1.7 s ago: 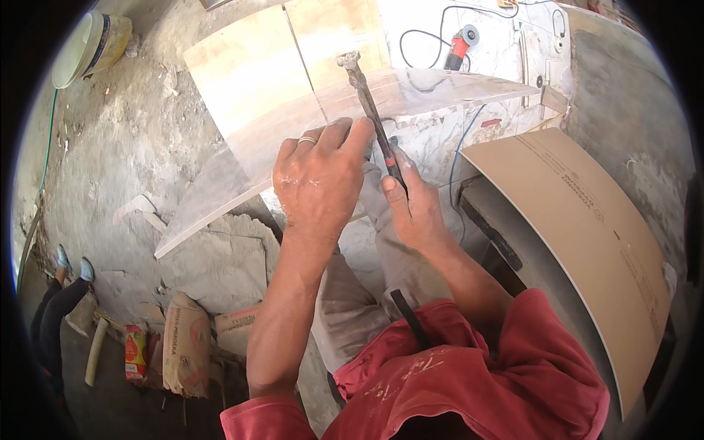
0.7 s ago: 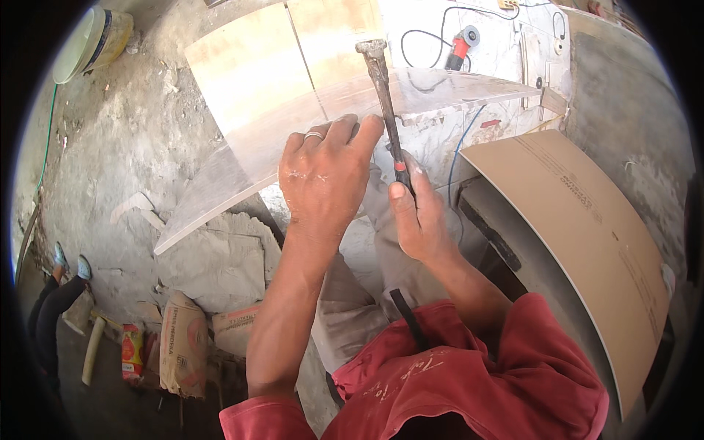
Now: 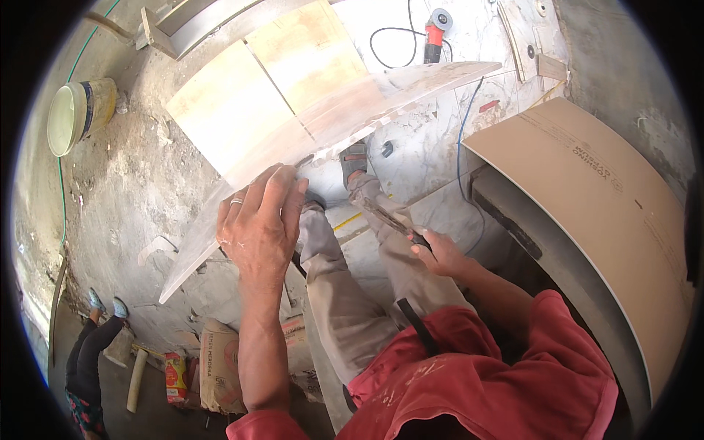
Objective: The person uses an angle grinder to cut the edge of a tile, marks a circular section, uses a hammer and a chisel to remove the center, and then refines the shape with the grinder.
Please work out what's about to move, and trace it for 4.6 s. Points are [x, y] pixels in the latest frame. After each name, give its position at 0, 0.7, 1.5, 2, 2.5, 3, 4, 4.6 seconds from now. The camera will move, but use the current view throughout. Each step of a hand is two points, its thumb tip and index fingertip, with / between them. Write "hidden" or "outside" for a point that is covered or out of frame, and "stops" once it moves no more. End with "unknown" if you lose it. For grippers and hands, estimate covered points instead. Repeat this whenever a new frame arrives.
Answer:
large grey-brown notched tile: [308, 134] [283, 69] [323, 93] [305, 137] [291, 159] [296, 147] [315, 161] [316, 165]
long-handled metal pincers: [400, 227] [410, 111] [406, 126] stops
grey PVC pipe fitting: [387, 148] [387, 148] [369, 156] [309, 189] [325, 187] [325, 189] [352, 229] [356, 236]
left hand: [299, 183]/[287, 176] [185, 190]/[160, 195] [249, 179]/[220, 175] [288, 196]/[275, 185] [307, 206]/[290, 191] [312, 217]/[298, 199] [335, 238]/[322, 234] [341, 244]/[323, 239]
right hand: [414, 247]/[411, 231] [404, 134]/[410, 130] [358, 162]/[358, 157] [313, 205]/[308, 179] [322, 208]/[316, 182] [328, 207]/[317, 193] [349, 250]/[343, 235] [354, 254]/[344, 243]

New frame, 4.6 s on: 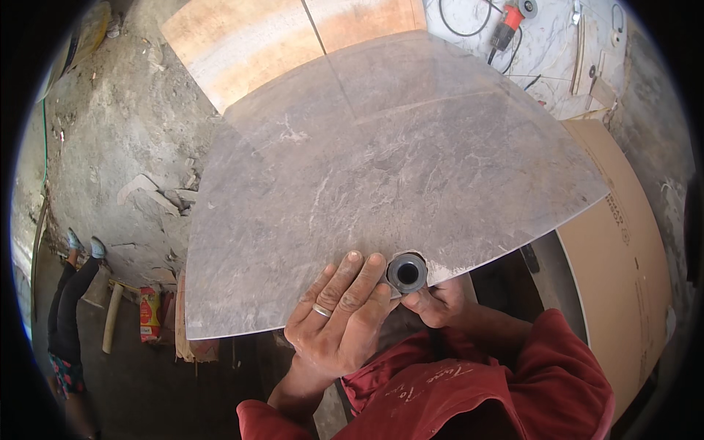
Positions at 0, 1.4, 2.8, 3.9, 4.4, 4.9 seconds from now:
large grey-brown notched tile: [380, 170] [382, 158] outside outside outside outside
grey PVC pipe fitting: [407, 273] [389, 270] hidden hidden hidden hidden
left hand: [396, 294]/[378, 293] [382, 278]/[363, 268] unknown
right hand: [401, 296]/[389, 276] [393, 283]/[388, 248] [520, 25]/[528, 4] outside outside outside

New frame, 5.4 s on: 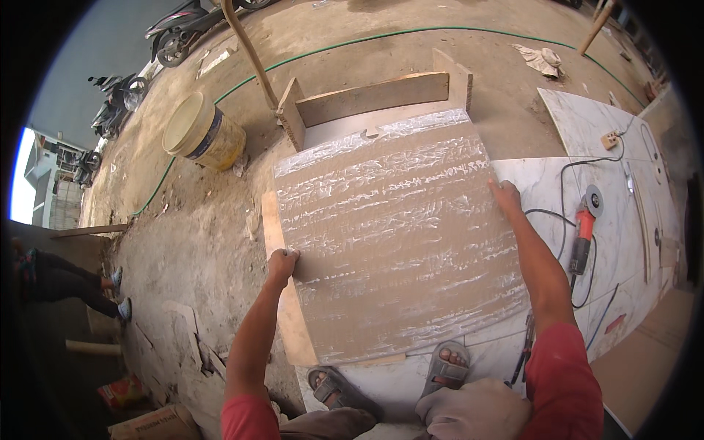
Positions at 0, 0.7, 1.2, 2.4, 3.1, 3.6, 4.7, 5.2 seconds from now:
large grey-brown notched tile: [398, 236] [387, 239] [413, 246] [393, 240] stops
red corded angle grinder: [584, 228] [584, 228] [584, 228] [558, 256] [465, 269] [483, 284] [453, 255] [427, 192]
left hand: [297, 251]/[292, 258] [294, 252]/[282, 261] [296, 275]/[292, 282] [467, 263]/[466, 249] [429, 245]/[478, 248] [466, 247]/[496, 269] [423, 221]/[468, 235] [366, 210]/[349, 197]
right hand: [488, 179]/[500, 187] [491, 247]/[508, 231] [520, 246]/[538, 229] [557, 296]/[541, 269] [463, 320]/[452, 284] [467, 326]/[457, 309] [435, 303]/[447, 256] [415, 228]/[423, 213]

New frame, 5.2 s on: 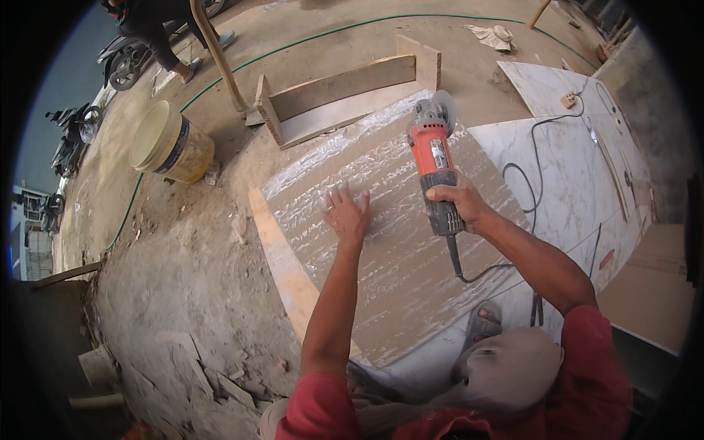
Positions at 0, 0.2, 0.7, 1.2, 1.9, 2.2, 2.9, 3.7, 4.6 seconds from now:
red corded angle grinder: [435, 159] [381, 128] [332, 142] stops
left hand: [363, 193]/[342, 183] [342, 213]/[326, 196] stops
right hand: [429, 194]/[430, 180] [369, 154]/[375, 149] [316, 166]/[330, 158] [312, 162]/[320, 161] [313, 158]/[318, 158] stops

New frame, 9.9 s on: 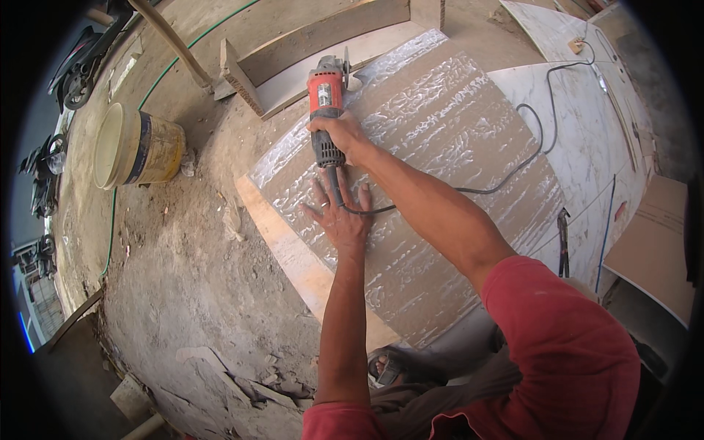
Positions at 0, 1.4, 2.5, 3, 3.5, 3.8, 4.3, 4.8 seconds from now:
right hand: [310, 125]/[315, 125] [315, 128]/[319, 128] [320, 130]/[324, 129] [319, 130]/[322, 130] [321, 130]/[324, 130] [324, 131]/[327, 131] [326, 132]/[331, 133] [320, 128]/[324, 129]

